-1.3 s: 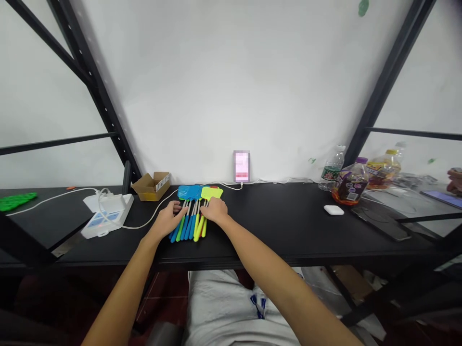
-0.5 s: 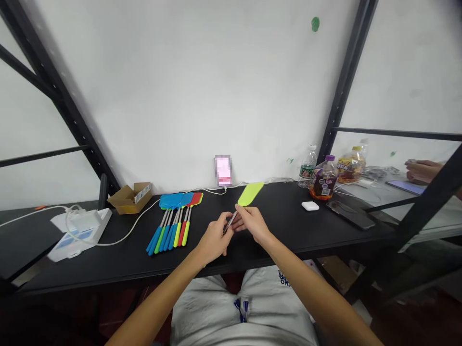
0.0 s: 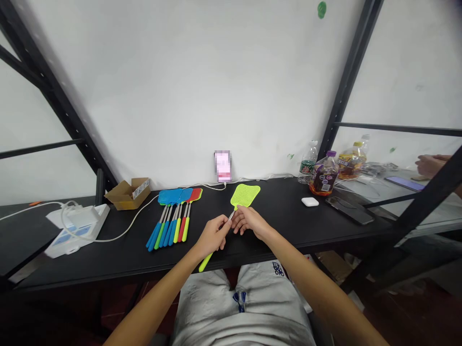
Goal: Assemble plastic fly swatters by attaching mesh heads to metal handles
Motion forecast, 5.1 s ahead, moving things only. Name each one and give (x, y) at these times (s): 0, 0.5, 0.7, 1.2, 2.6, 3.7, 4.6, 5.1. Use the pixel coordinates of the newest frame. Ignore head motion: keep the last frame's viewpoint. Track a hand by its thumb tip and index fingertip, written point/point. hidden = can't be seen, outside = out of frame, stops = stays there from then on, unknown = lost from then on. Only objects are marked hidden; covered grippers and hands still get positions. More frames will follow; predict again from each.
lime mesh swatter head: (245, 195) (239, 194) (239, 194) (245, 199) (259, 203) hidden (257, 214) (257, 214)
metal rod of lime swatter: (227, 223) (224, 221) (224, 222) (226, 226) (227, 224) (229, 224) (262, 199) (241, 203)
lime handle grip: (206, 260) (203, 264) (203, 265) (201, 265) (201, 266) (201, 266) (217, 224) (214, 225)
left hand: (233, 221)/(229, 229) (228, 221)/(225, 231) (229, 221)/(226, 232) (232, 225)/(228, 236) (229, 225)/(229, 234) (230, 228)/(230, 235) (223, 222)/(223, 227) (215, 226)/(215, 219)
right hand: (236, 206)/(232, 220) (241, 203)/(250, 211) (241, 204)/(250, 215) (242, 199)/(238, 206) (260, 197)/(265, 193) (241, 207)/(243, 212) (273, 182)/(275, 190) (252, 207)/(252, 207)

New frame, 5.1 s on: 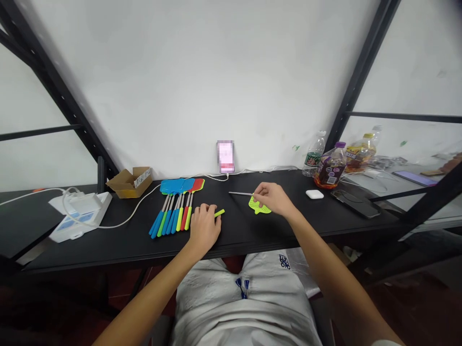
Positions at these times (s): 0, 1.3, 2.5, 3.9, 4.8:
lime mesh swatter head: (260, 205) (260, 205) hidden (265, 182) (263, 187)
metal rod of lime swatter: (244, 193) (247, 198) (237, 203) (237, 200) (238, 205)
left hand: (217, 215)/(217, 209) (223, 215)/(220, 222) (229, 214)/(225, 222) (227, 213)/(225, 220) (228, 216)/(230, 221)
right hand: (256, 197)/(256, 198) (266, 182)/(261, 186) (245, 191)/(244, 195) (263, 179)/(266, 181) (259, 187)/(263, 187)

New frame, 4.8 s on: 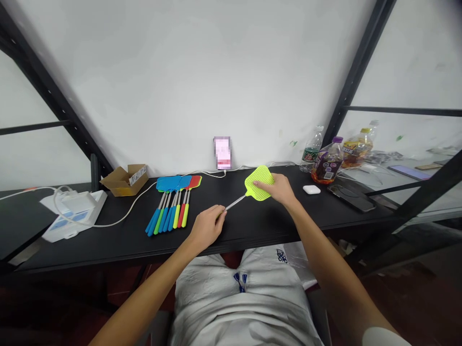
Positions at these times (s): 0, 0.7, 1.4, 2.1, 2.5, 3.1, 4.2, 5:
lime mesh swatter head: (260, 184) (264, 174) (264, 174) (257, 158) (262, 176) stops
metal rod of lime swatter: (235, 202) (233, 199) (233, 198) (258, 181) (272, 190) stops
lime handle grip: hidden (216, 215) (217, 214) (258, 208) (283, 209) stops
lime mesh swatter head: hidden hidden hidden hidden hidden hidden (239, 174) (239, 188)
metal rod of lime swatter: hidden hidden hidden hidden hidden hidden (226, 198) (219, 224)
lime handle grip: hidden hidden hidden hidden hidden hidden (215, 218) (202, 264)
left hand: (225, 213)/(227, 218) (226, 211)/(228, 214) (226, 211)/(227, 212) (210, 204)/(208, 202) (192, 208)/(187, 207) (193, 210)/(186, 210) (216, 220)/(215, 221) (232, 214)/(230, 216)
right hand: (256, 183)/(260, 184) (229, 194)/(228, 201) (230, 193)/(233, 202) (253, 179)/(258, 190) (269, 191)/(274, 195) (271, 190)/(277, 190) (250, 179)/(251, 195) (228, 196)/(228, 209)

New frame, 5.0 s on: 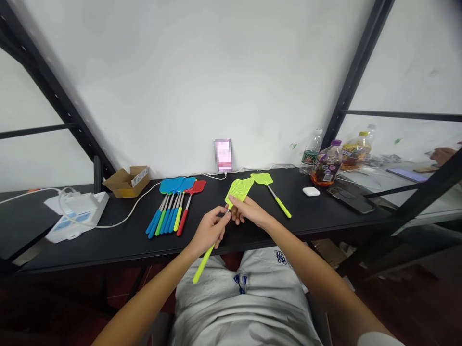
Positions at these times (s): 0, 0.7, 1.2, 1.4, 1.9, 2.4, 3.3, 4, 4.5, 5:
lime mesh swatter head: (240, 190) (225, 189) (236, 193) (236, 192) (247, 195) (249, 199) stops
metal rod of lime swatter: (220, 225) (214, 223) (216, 228) (215, 228) (217, 225) (218, 226) (255, 184) (245, 191) (243, 194) (235, 195)
lime handle grip: (203, 264) (200, 265) (196, 266) (196, 265) (199, 265) (198, 264) (217, 230) (218, 213) stops
left hand: (233, 215)/(231, 217) (220, 211)/(220, 218) (226, 213)/(224, 223) (226, 212)/(223, 224) (225, 213)/(224, 223) (229, 213)/(225, 224) (224, 209)/(226, 218) (222, 213)/(226, 215) (225, 214)/(226, 222) (225, 213)/(228, 216)
right hand: (228, 197)/(229, 211) (229, 199)/(239, 208) (230, 198)/(226, 204) (233, 193)/(232, 199) (247, 198)/(254, 195) (233, 199)/(235, 209) (273, 171)/(273, 180) (262, 174)/(262, 181) (259, 175)/(259, 183) (252, 180)/(251, 190)

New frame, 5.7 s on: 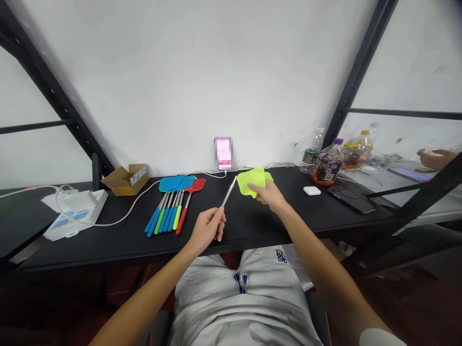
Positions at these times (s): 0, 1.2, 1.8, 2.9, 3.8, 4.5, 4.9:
lime mesh swatter head: (252, 182) (258, 172) (247, 170) (244, 181) stops
metal rod of lime swatter: (230, 191) (236, 203) (233, 202) (253, 195) stops
lime handle grip: (219, 213) hidden (223, 231) (262, 214) stops
red mesh swatter head: (196, 185) (196, 185) (196, 185) (196, 185) (202, 187) (247, 173) (259, 175)
metal rod of red swatter: (188, 200) (188, 200) (188, 200) (188, 200) (193, 202) (226, 200) (234, 202)
red handle grip: (181, 221) (181, 221) (181, 221) (181, 221) hidden (216, 215) (222, 217)
left hand: (224, 208)/(224, 221) (230, 218)/(228, 226) (228, 214)/(231, 218) (221, 213)/(221, 217) (191, 211)/(184, 215) (217, 215)/(212, 224) (224, 218)/(221, 224)
right hand: (247, 187)/(253, 189) (248, 178)/(245, 183) (233, 190)/(235, 198) (251, 198)/(258, 196) (252, 195)/(258, 198) (239, 188)/(239, 199) (245, 181)/(239, 192)

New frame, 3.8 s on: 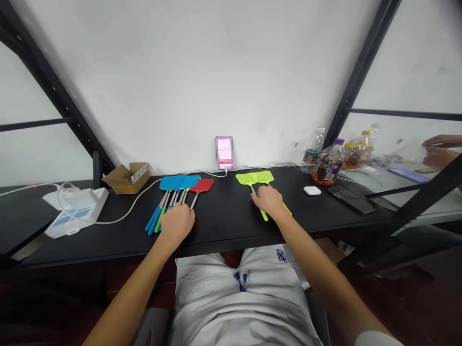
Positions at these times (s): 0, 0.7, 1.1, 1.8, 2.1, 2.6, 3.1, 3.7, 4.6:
red mesh swatter head: (203, 185) (248, 172) (261, 174) (234, 191) (229, 188) (231, 192) (234, 190) (235, 201) (234, 203)
metal rod of red swatter: (194, 201) (227, 198) (236, 201) (212, 225) (210, 225) (211, 226) (211, 225) (212, 221) (232, 205)
red handle grip: hidden (217, 214) (224, 215) (192, 262) (191, 261) (190, 261) (188, 259) (190, 260) (208, 241)
left hand: (192, 209)/(185, 213) (219, 213)/(213, 222) (225, 217)/(222, 222) (223, 212)/(221, 222) (219, 211)/(218, 221) (222, 212)/(220, 224) (220, 212)/(219, 223) (219, 209)/(219, 221) (228, 217)/(229, 227)
right hand: (252, 194)/(258, 197) (241, 187)/(240, 198) (247, 180)/(241, 191) (230, 194)/(234, 205) (234, 194)/(245, 202) (225, 199)/(225, 210) (234, 195)/(231, 200) (235, 204)/(241, 198) (237, 188)/(242, 200)

